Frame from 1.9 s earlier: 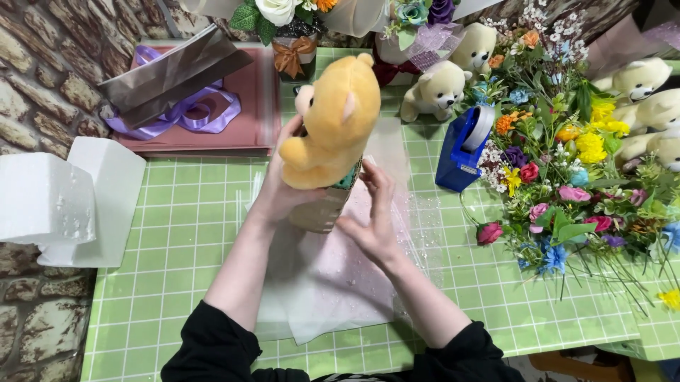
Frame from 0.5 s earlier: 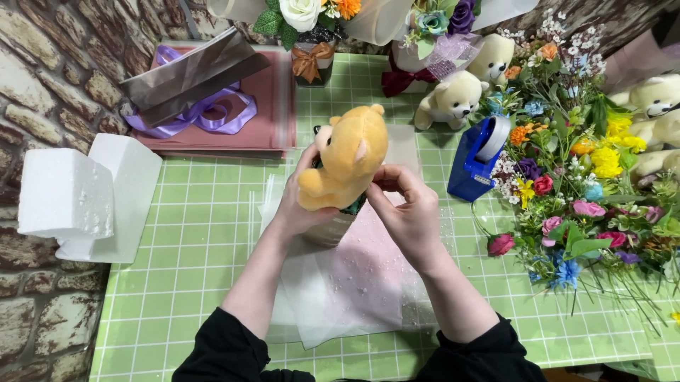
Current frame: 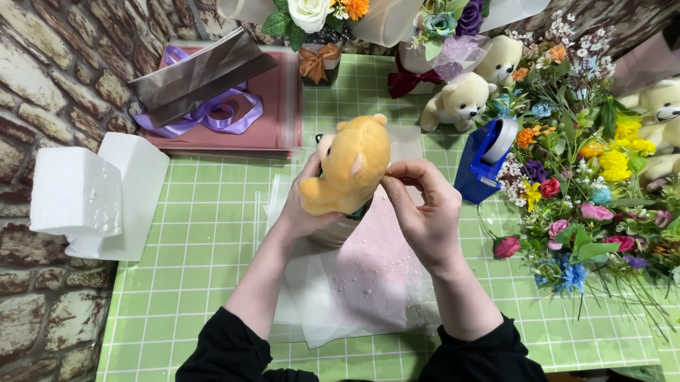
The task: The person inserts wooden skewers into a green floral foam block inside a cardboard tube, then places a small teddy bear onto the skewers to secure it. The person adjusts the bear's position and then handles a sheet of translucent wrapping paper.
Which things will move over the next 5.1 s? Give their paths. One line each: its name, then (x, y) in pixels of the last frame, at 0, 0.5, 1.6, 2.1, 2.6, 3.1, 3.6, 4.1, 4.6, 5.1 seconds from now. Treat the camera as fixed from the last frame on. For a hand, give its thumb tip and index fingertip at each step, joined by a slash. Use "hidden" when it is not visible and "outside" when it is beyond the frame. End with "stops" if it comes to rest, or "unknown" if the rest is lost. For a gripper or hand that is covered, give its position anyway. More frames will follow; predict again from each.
orange teddy bear: (348, 166) (354, 168) (354, 169) (352, 170) (355, 172) (355, 171) (355, 173) (353, 172) (347, 171) (364, 178)
cardboard tube with green foam: (335, 228) (335, 229) (335, 230) (334, 228) (335, 229) (335, 230) (335, 229) (335, 230) (351, 229) (353, 230)
wooden skewer: (385, 175) (391, 180) (455, 169) (427, 167) (400, 179) (395, 184) (388, 190) (382, 196) (375, 201) hidden
left hand: (348, 218)/(335, 149) (347, 223)/(332, 146) (348, 208)/(334, 144) (347, 209)/(334, 144) (347, 211)/(334, 145) (346, 222)/(336, 146) (346, 222)/(337, 148) (346, 223)/(338, 145) (349, 221)/(312, 132) (366, 209)/(345, 145)
right hand: (386, 177)/(390, 173) (405, 171)/(410, 168) (520, 143)/(530, 145) (462, 143)/(470, 136) (418, 166)/(419, 160) (405, 174)/(401, 172) (392, 183)/(391, 186) (390, 185)/(391, 184) (382, 199)/(382, 197) (384, 206)/(399, 195)

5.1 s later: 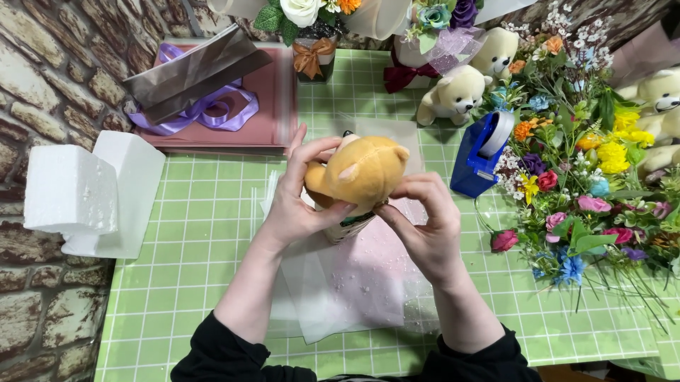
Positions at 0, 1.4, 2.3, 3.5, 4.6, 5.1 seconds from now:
orange teddy bear: (357, 174) (396, 181) (363, 214) stops
cardboard tube with green foam: (346, 226) (301, 251) (263, 234) stops
wooden skewer: hidden (385, 209) (355, 213) (357, 213) (362, 213) hidden
left hand: (360, 205)/(337, 141) (357, 240)/(391, 150) (330, 251)/(336, 190) (344, 242)/(341, 201) (346, 248)/(359, 199) (342, 248)/(366, 214)
right hand: (378, 202)/(392, 190) (387, 211)/(415, 173) (378, 216)/(392, 197) (377, 211)/(376, 208) (373, 220)/(372, 209) (380, 216)/(383, 201)

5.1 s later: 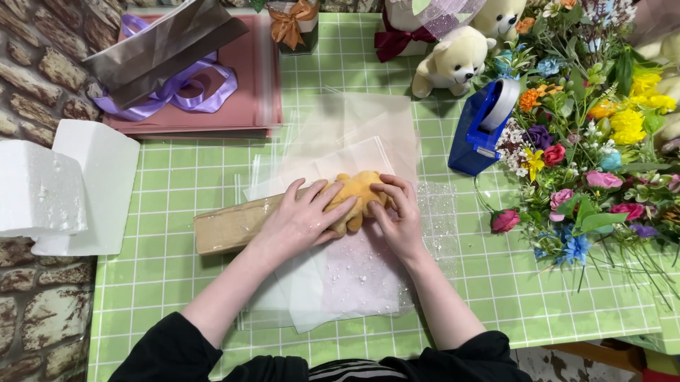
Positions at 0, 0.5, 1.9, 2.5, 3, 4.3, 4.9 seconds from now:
right hand: (372, 201)/(374, 185) (369, 204)/(372, 190) (488, 141)/(494, 144) (473, 168)/(472, 170) (465, 174)/(466, 174) (362, 199)/(366, 199) (359, 199)/(376, 190)

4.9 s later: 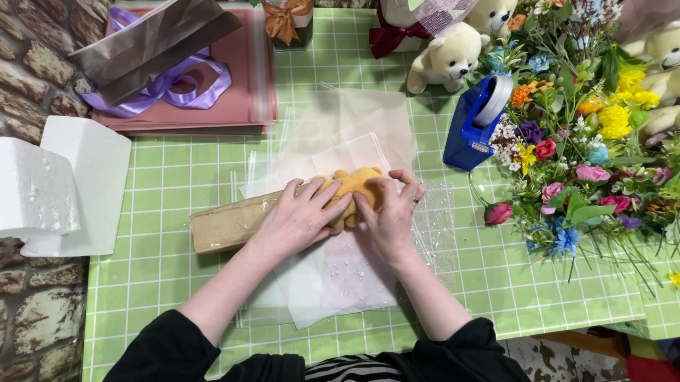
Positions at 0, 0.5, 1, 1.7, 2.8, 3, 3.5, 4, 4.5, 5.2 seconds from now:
right hand: (355, 194)/(372, 185) (354, 196)/(356, 187) (358, 204)/(353, 184) (358, 196)/(354, 188) (483, 141)/(487, 137) (479, 137)/(481, 137) (483, 163)/(481, 166) (458, 177)/(459, 178) (441, 173)/(440, 171) (355, 197)/(357, 196)

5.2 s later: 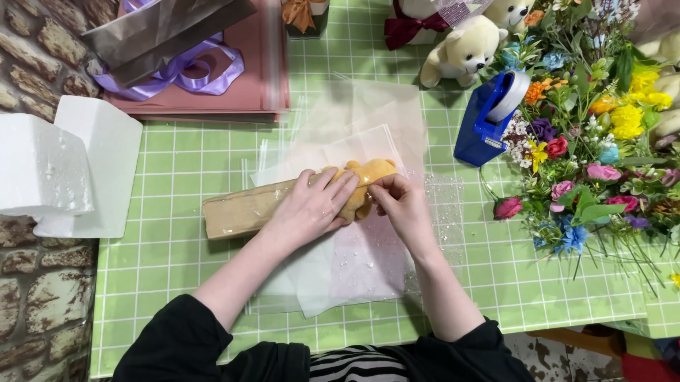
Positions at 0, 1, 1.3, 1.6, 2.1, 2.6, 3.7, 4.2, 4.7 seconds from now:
orange teddy bear: (360, 186) (360, 186) (361, 184) (361, 184) (361, 185) (361, 184) (365, 184) (356, 186) (322, 116)
cardboard tube with green foam: (257, 208) (256, 209) (256, 208) (257, 208) (258, 208) (258, 208) (257, 208) (250, 212) (312, 210)
left hand: (339, 223)/(360, 176) (340, 223)/(367, 182) (339, 222)/(364, 182) (340, 222)/(363, 181) (341, 223)/(364, 182) (339, 222)/(361, 181) (340, 225)/(361, 176) (316, 226)/(314, 169) (297, 189)/(290, 139)
right hand: (368, 188)/(370, 188) (369, 186)/(369, 190) (366, 189)/(369, 191) (369, 192)/(371, 190) (369, 196)/(382, 184) (366, 192)/(374, 186) (374, 199)/(381, 160) (403, 184)/(398, 159) (351, 223)/(354, 159)

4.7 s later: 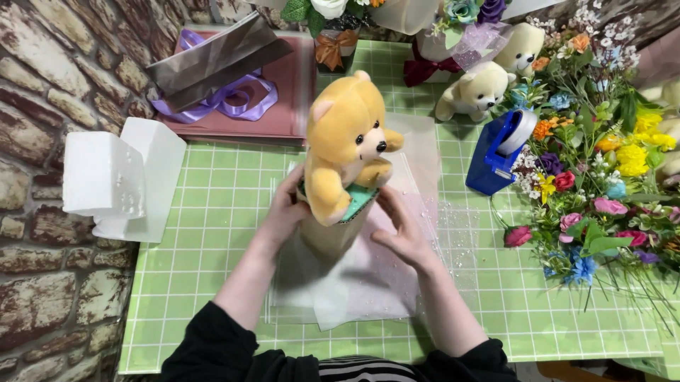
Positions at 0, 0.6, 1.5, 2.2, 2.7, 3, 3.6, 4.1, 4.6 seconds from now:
orange teddy bear: (348, 143) (343, 108) (210, 83) (190, 84) stops
cardboard tube with green foam: (334, 226) (335, 179) (246, 156) stops
translucent wrapping paper sheets: (353, 244) (353, 244) (353, 244) (371, 214) (375, 220) (375, 217) (386, 212) (392, 228) (383, 225)
pink pearl-dotted mesh sheet: (410, 260) (410, 260) (410, 260) (409, 256) (426, 250) (427, 248) (416, 260) (438, 267) (424, 255)
left hand: (322, 207)/(319, 162) (347, 192)/(315, 132) (267, 166)/(212, 128) (272, 213)/(258, 200) (339, 238)/(333, 208) (320, 219)/(286, 195) (332, 216)/(304, 187) (314, 197)/(278, 187) (335, 220)/(300, 201)
right hand: (369, 239)/(373, 182) (347, 206)/(373, 154) (385, 225)/(398, 198) (402, 221)/(410, 215) (457, 229)/(457, 218) (420, 219)/(446, 198) (419, 223)/(425, 210) (454, 222)/(459, 220) (417, 218)/(436, 200)

